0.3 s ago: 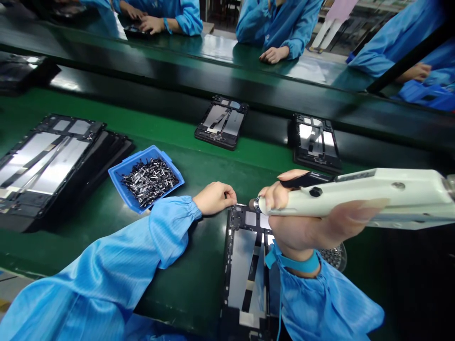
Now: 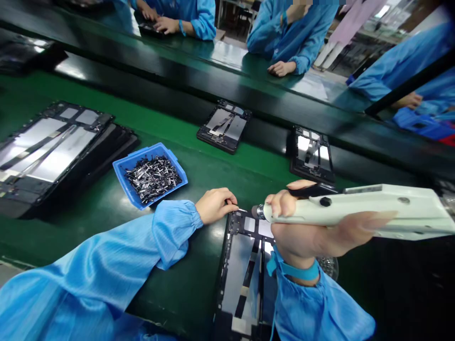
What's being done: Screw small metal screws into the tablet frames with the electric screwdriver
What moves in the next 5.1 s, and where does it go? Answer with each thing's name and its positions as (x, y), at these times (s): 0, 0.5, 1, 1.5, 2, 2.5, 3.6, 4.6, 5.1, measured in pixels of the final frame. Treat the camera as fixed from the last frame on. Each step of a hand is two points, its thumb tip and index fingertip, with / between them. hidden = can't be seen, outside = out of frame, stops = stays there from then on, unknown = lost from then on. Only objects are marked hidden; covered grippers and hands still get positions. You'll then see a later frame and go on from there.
white electric screwdriver: (355, 211) (345, 213) (345, 211) (345, 211) (332, 208) (284, 201) (264, 199) outside outside
left hand: (236, 205)/(236, 206) (246, 216)/(247, 219) (246, 214)/(248, 217) (244, 214)/(247, 218) (243, 216)/(247, 215) (235, 206)/(238, 209) (233, 205)/(236, 207) unknown
right hand: (392, 222)/(294, 193) (395, 224)/(292, 193) (401, 226)/(292, 193) (393, 224)/(292, 193) (367, 215)/(283, 192) (296, 205)/(253, 191) (260, 199)/(238, 194) unknown

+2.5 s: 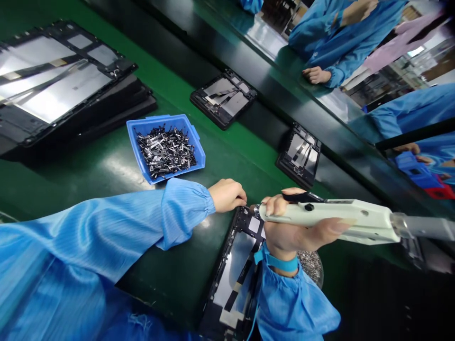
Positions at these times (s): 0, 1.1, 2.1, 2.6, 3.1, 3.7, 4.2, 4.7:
white electric screwdriver: (327, 216) (304, 208) outside outside outside outside outside outside
black tablet frame with silver panel: hidden hidden hidden hidden (282, 155) (264, 226) (255, 222) (255, 226)
right hand: (347, 224)/(285, 195) (304, 208)/(266, 194) unknown

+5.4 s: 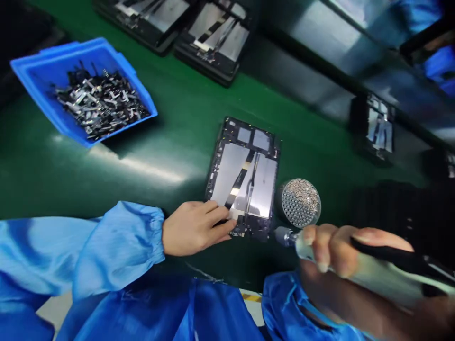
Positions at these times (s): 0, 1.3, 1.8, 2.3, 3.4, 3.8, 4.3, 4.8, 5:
white electric screwdriver: (377, 275) (309, 274) (367, 268) (423, 262) (446, 233) (440, 233) (433, 235) (407, 222) (394, 216)
black tablet frame with silver panel: (244, 178) (241, 198) (231, 220) stops
small metal bracket: hidden hidden hidden hidden (223, 139) (226, 130) (234, 136) (234, 151) (230, 152)
left hand: (230, 234)/(232, 222) (240, 155)/(239, 138) (103, 97)/(109, 104) (114, 92)/(110, 94) (224, 141)/(214, 134) (227, 136)/(216, 130) (236, 139)/(225, 141) (231, 149)/(228, 152) (228, 151)/(227, 153)
right hand: (451, 301)/(362, 236) (293, 262)/(258, 239) unknown

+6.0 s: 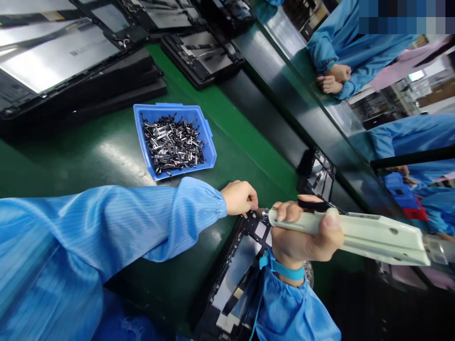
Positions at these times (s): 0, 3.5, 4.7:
white electric screwdriver: (352, 233) outside outside
black tablet frame with silver panel: hidden outside (248, 237)
left hand: (254, 207)/(254, 211) outside (228, 297)/(247, 293)
right hand: (330, 215)/(301, 200) outside outside/(401, 339)

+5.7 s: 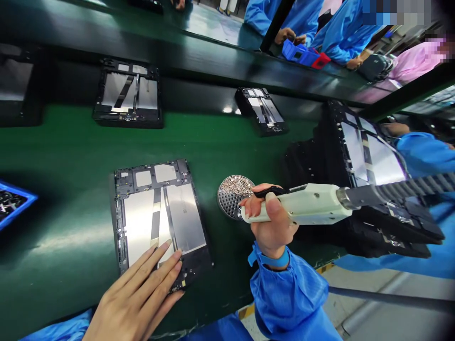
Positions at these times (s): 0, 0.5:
white electric screwdriver: (299, 206) (319, 227)
left hand: (178, 287)/(185, 266) (169, 296)/(171, 278)
right hand: (271, 198)/(257, 192) (295, 215)/(271, 200)

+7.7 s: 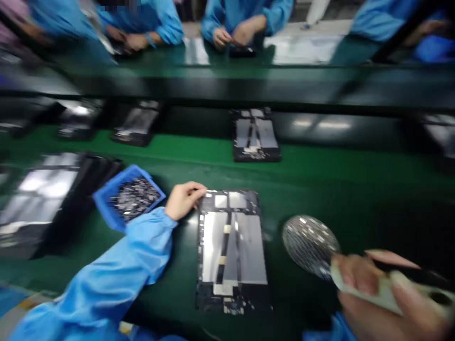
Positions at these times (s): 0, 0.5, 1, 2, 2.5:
white electric screwdriver: hidden outside outside outside (438, 296)
left hand: (210, 192)/(206, 194) (219, 200)/(218, 197) (220, 199)/(217, 196) (301, 239)/(290, 241) (281, 222)/(273, 223)

